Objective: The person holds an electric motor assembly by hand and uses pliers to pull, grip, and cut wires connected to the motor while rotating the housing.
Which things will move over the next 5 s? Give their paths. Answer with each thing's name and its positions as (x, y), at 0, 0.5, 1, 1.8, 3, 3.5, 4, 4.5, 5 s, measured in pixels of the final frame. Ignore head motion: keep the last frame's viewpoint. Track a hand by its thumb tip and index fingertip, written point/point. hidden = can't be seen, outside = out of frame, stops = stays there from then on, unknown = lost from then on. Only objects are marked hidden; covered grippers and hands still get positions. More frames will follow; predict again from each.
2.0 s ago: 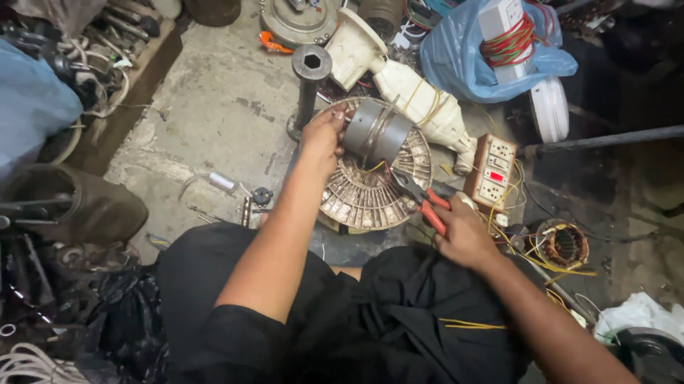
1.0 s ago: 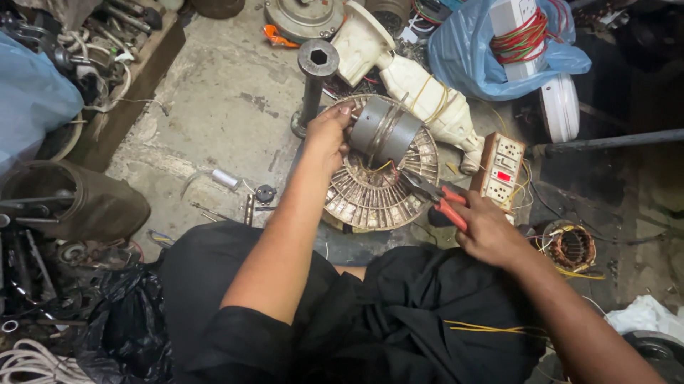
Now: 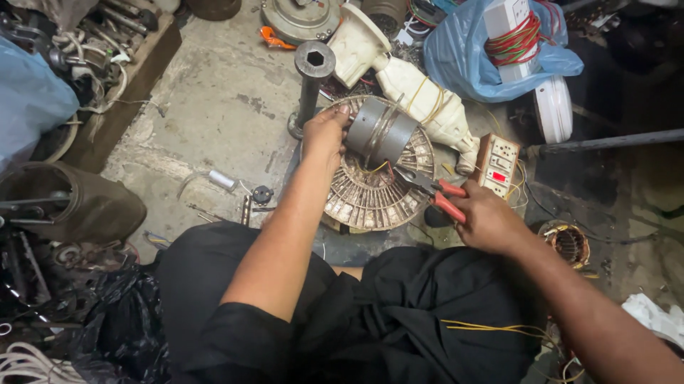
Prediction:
grey cylindrical electric motor: (381, 132) (392, 134) (391, 135) (390, 135) (393, 135) (395, 136) (393, 135) (390, 134) (387, 131)
red-handled pliers: (433, 190) (433, 192) (430, 191) (430, 193) (445, 188) (455, 185) (448, 187) (437, 192) (432, 189)
left hand: (348, 107)/(351, 114) (342, 96)/(351, 104) (362, 99)/(357, 108) (354, 104)/(358, 97) (361, 107)/(367, 97) (365, 100)/(363, 100) (362, 102)/(360, 103) (363, 101)/(366, 94) (359, 97)/(364, 94)
right hand: (460, 220)/(446, 202) (457, 224)/(449, 201) (453, 223)/(448, 204) (451, 225)/(449, 208) (465, 224)/(463, 192) (465, 225)/(466, 191) (461, 223)/(456, 190) (451, 231)/(443, 206) (454, 244)/(447, 241)

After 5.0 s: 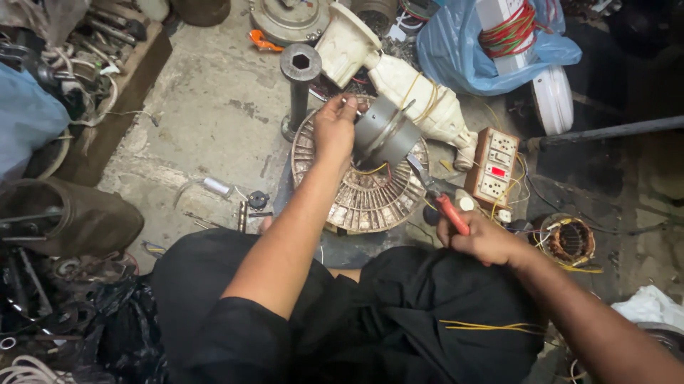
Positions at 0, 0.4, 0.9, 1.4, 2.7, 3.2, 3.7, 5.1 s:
red-handled pliers: (433, 190) (433, 187) (435, 183) (442, 179) (449, 176) (450, 179) (446, 172) (432, 169)
left hand: (356, 100)/(360, 96) (350, 100)/(353, 101) (334, 94)/(346, 99) (353, 102)/(351, 104) (349, 109)/(355, 97) (333, 89)/(330, 102) (370, 105)/(361, 101) (343, 115)/(350, 104)
right hand: (457, 245)/(450, 242) (444, 231)/(441, 200) (446, 229)/(448, 196) (458, 218)/(462, 190) (463, 219)/(462, 192) (462, 220)/(465, 191) (471, 211)/(469, 179) (456, 210)/(454, 186)

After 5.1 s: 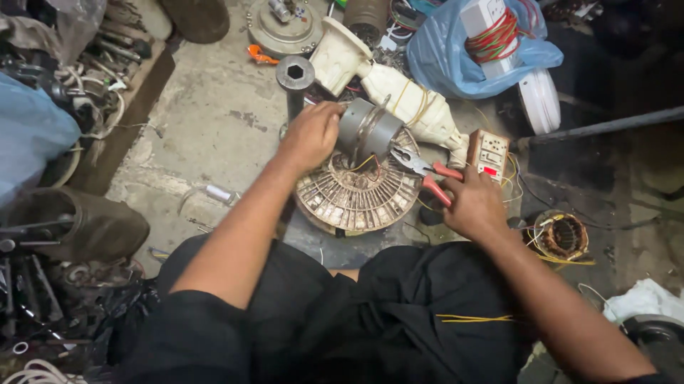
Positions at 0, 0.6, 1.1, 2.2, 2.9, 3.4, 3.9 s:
red-handled pliers: (423, 170) (424, 172) (426, 171) (442, 151) (446, 150) (445, 155) (443, 155)
left hand: (334, 119)/(341, 109) (332, 120)/(338, 119) (336, 116)/(341, 112) (333, 115)/(345, 106) (368, 123)/(356, 101) (368, 124)/(356, 100) (334, 123)/(345, 115)
right hand: (448, 208)/(445, 185) (449, 208)/(450, 187) (453, 206)/(454, 179) (462, 189)/(465, 165) (463, 178)/(470, 164) (460, 201)/(461, 185) (463, 198)/(465, 174)

